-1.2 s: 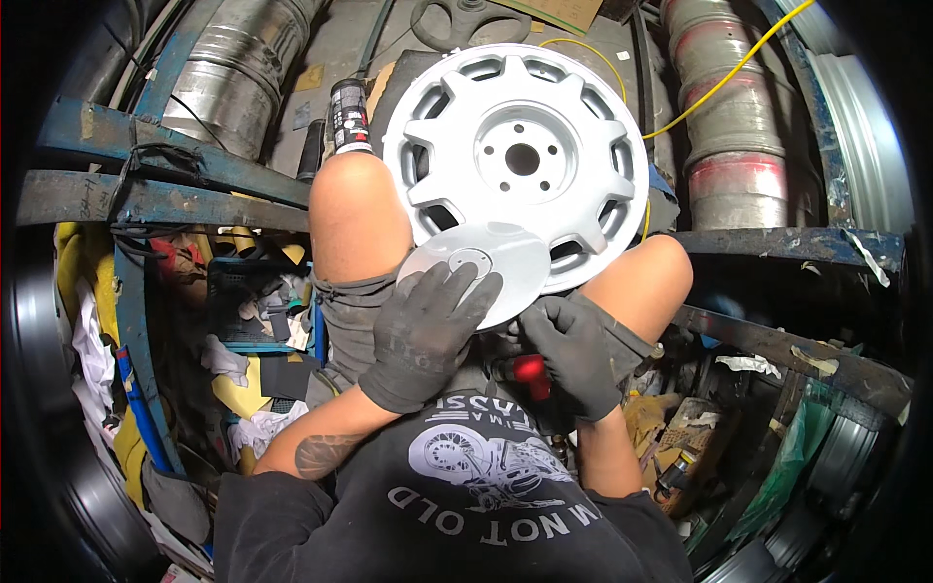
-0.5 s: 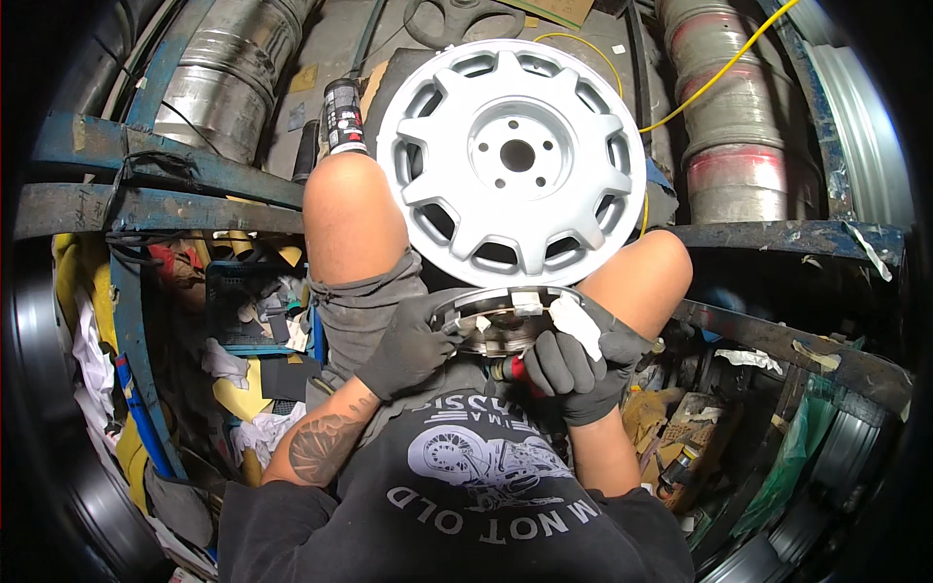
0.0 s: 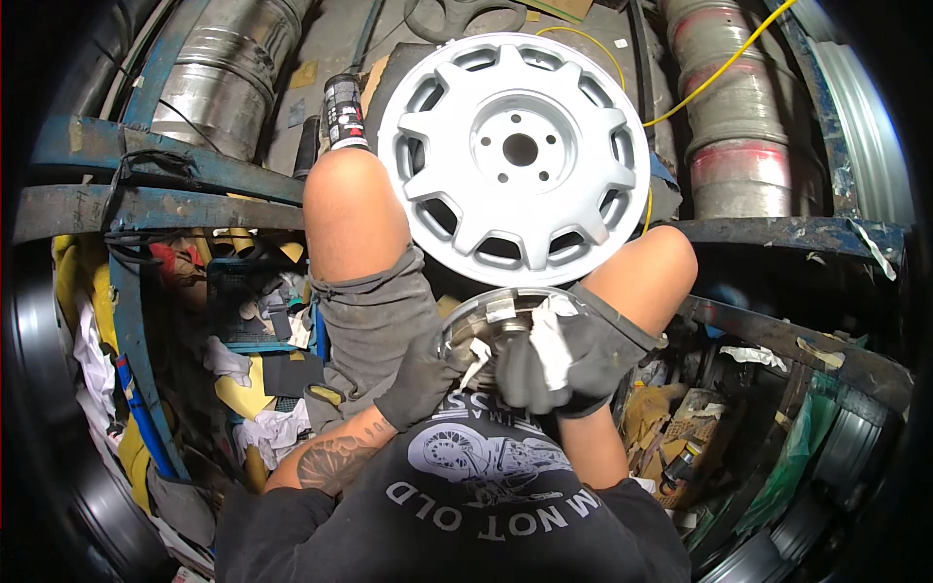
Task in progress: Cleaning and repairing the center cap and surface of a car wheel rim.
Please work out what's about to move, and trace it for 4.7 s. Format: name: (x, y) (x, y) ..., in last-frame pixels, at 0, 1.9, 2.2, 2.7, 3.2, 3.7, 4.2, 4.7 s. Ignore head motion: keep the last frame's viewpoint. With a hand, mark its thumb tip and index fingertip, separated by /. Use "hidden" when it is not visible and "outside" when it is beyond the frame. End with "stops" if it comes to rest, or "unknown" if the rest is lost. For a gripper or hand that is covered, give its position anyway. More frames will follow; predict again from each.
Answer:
round silver wheel center cap: (507, 338) (485, 342) (481, 331) (525, 285) (510, 227) (494, 239) (513, 270) (492, 270)
wide scrap of white masking tape: (551, 343) (484, 320) (554, 301) (669, 199) hidden hidden hidden hidden
left hand: (479, 360)/(476, 316) (474, 306)/(490, 274) (476, 303)/(484, 275) (502, 238)/(509, 216) (457, 210)/(467, 153) (457, 243)/(462, 175) (480, 256)/(484, 198) (450, 279)/(455, 225)
right hand: (565, 390)/(557, 397) (499, 322)/(474, 282) (515, 298)/(501, 292) (634, 178)/(603, 163) (688, 312)/(708, 295) (517, 243)/(523, 216) (570, 199)/(577, 201) (505, 311)/(493, 269)

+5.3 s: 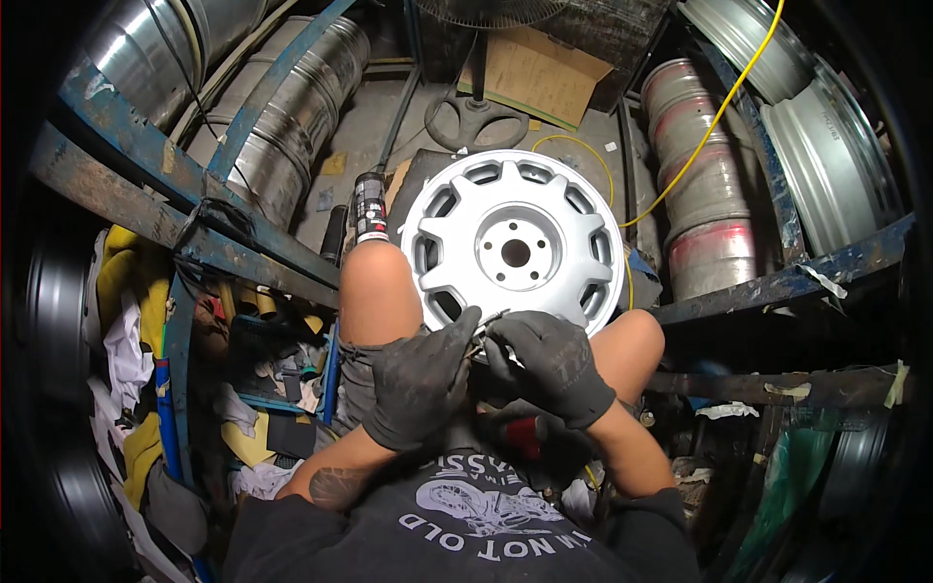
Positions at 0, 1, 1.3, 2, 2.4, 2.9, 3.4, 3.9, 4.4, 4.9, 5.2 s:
round silver wheel center cap: (484, 354) (478, 351) (492, 389) (485, 377) (465, 392) (473, 389) (469, 391) (458, 402) (486, 399) (477, 424) (474, 420)
long crumpled strip of white masking tape: hidden (492, 333) (492, 368) (509, 364) (471, 361) (471, 358) (482, 366) (496, 417) (511, 370) (489, 355) (483, 344)
left hand: (461, 358)/(475, 310) (447, 365)/(450, 330) (449, 378)/(447, 343) (455, 394)/(462, 362) (430, 382)/(425, 350) (438, 384)/(435, 351) (432, 374)/(430, 345) (420, 374)/(427, 345) (461, 405)/(479, 351) (472, 400)/(470, 373) (465, 385)/(458, 365)
right hand: (487, 350)/(495, 338) (502, 334)/(506, 341) (572, 327)/(563, 345) (510, 366)/(526, 378) (530, 376)/(538, 371) (478, 370)/(485, 363) (479, 384)/(486, 388) (496, 452)/(509, 447) (501, 396)/(513, 387) (495, 368)/(497, 357) (489, 377)/(486, 347)

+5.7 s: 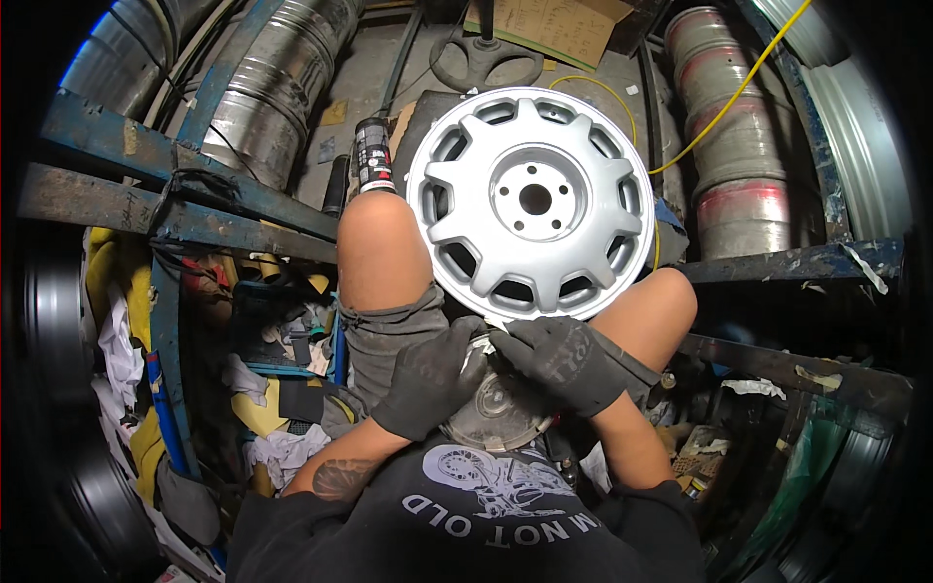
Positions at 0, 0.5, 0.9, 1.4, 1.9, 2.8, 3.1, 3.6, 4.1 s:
long crumpled strip of white masking tape: (496, 322) (507, 322) (506, 313) (501, 326) (516, 328) (525, 320) (518, 322) (531, 337) (509, 358)
left hand: (476, 358)/(475, 325) (491, 359)/(487, 325) (490, 370)/(480, 317) (494, 376)/(488, 306) (501, 372)/(500, 304) (499, 370)/(493, 319) (495, 378)/(483, 349) (490, 387)/(497, 351) (494, 375)/(476, 343)
right hand: (513, 360)/(500, 334) (509, 327)/(515, 323) (524, 345)/(518, 318) (512, 354)/(510, 339) (523, 368)/(519, 345) (533, 355)/(531, 336) (518, 362)/(516, 337) (519, 366)/(525, 346) (509, 366)/(496, 339)

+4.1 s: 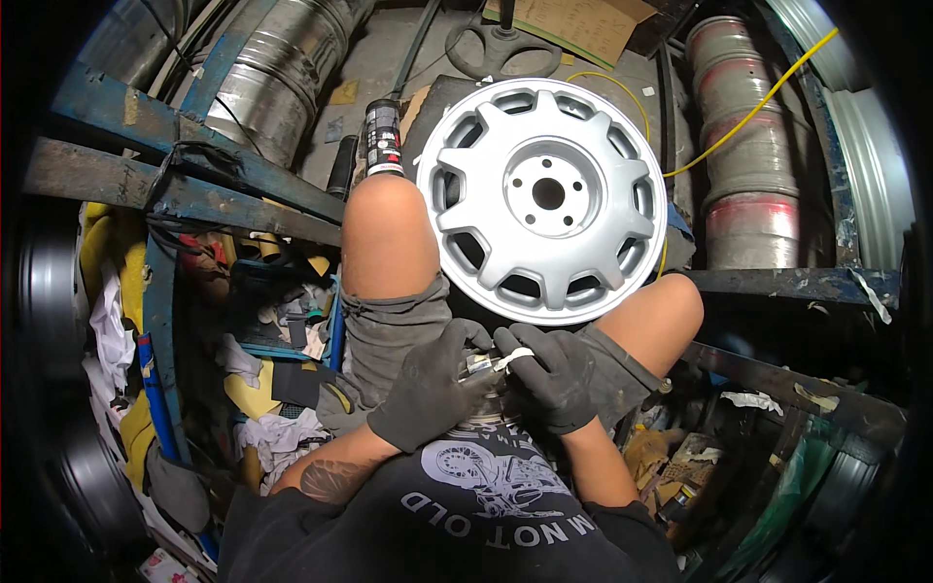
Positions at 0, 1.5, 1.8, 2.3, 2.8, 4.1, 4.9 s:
long crumpled strip of white masking tape: (515, 356) (531, 332) (543, 352) (574, 356) (631, 360) hidden (492, 397)
left hand: (499, 373)/(483, 339) (504, 373)/(487, 344) (489, 359)/(473, 332) (468, 363)/(457, 347) (437, 352)/(434, 343) (485, 385)/(473, 365) (464, 385)/(451, 356)
right hand: (514, 363)/(503, 336) (561, 361)/(540, 345) (556, 361)/(551, 352) (600, 339)/(597, 341) (703, 346)/(701, 340) (534, 373)/(525, 348) (503, 380)/(499, 368)

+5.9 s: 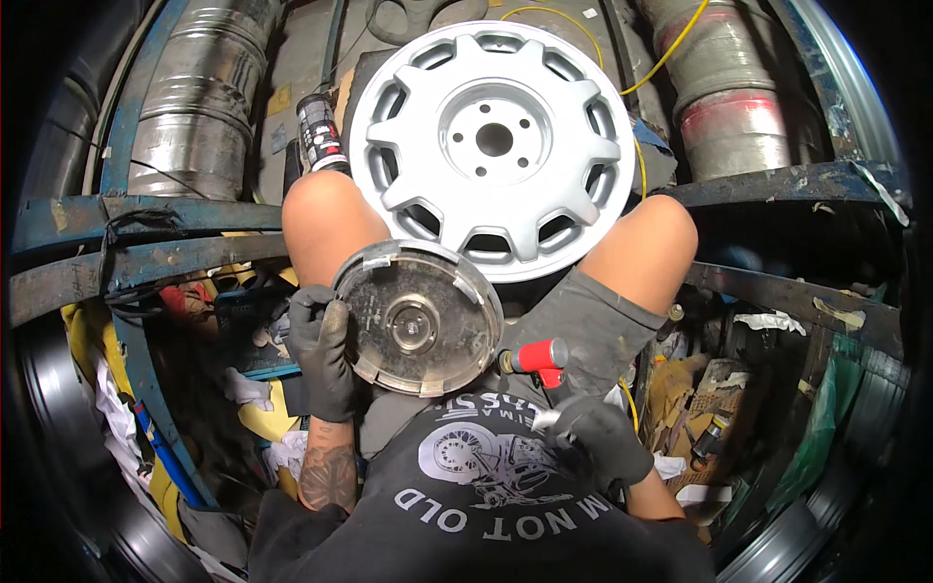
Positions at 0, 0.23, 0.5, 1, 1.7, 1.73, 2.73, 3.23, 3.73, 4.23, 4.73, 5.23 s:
round silver wheel center cap: (415, 319) (428, 333) (424, 330) (430, 335) (438, 319) (439, 318) (446, 316) (446, 313) (537, 350) (498, 94) (507, 107) (509, 93)
long crumpled strip of white masking tape: (545, 418) (633, 371) (565, 339) (513, 340) (713, 280) (711, 282) (722, 311) hidden hidden hidden hidden hidden
left hand: (341, 306)/(335, 296) (354, 314)/(350, 306) (349, 311)/(352, 310) (360, 312)/(353, 307) (367, 299)/(363, 291) (368, 297)/(364, 290) (379, 301)/(371, 290) (381, 293)/(373, 257) (462, 362)/(467, 303) (432, 59)/(459, 56) (443, 55)/(465, 56) (444, 51)/(474, 53)
right hand: (569, 429)/(557, 428) (635, 349)/(623, 354) (551, 338)/(542, 311) (518, 344)/(506, 313) (715, 272)/(710, 243) (724, 278)/(714, 253) (721, 298)/(724, 285) (692, 325)/(715, 296) (540, 320)/(501, 298) (557, 77)/(556, 52) (558, 94)/(555, 83) (579, 75)/(566, 74)

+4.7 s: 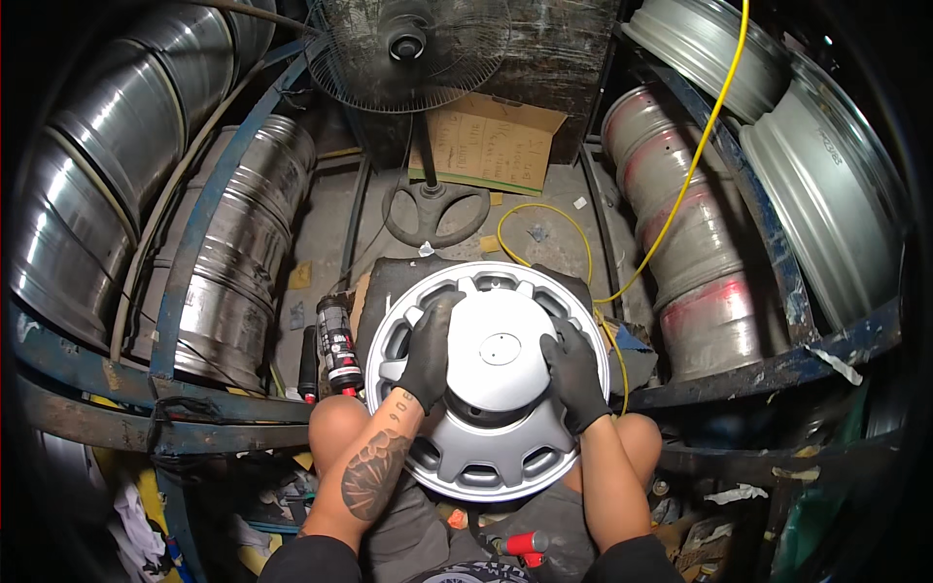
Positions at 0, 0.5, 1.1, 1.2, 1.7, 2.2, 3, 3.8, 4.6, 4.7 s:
round silver wheel center cap: (499, 350) (501, 339) (493, 317) (493, 318) (518, 347) (515, 372) (499, 377) stops
left hand: (445, 301)/(464, 295) (446, 297)/(472, 295) (433, 294)/(452, 285) (433, 295)/(450, 285) (465, 332)/(475, 324) (460, 371)/(473, 354) (467, 369)/(455, 365) (450, 372)/(434, 358) (457, 341)/(462, 320) (462, 339)/(469, 324)
right hand: (542, 337)/(541, 321) (560, 319)/(551, 311) (598, 308)/(578, 333) (580, 305)/(562, 323) (592, 327)/(569, 308) (583, 365)/(565, 338) (548, 349)/(540, 334) (518, 339)/(518, 329) (522, 349)/(513, 330) (521, 349)/(513, 329)

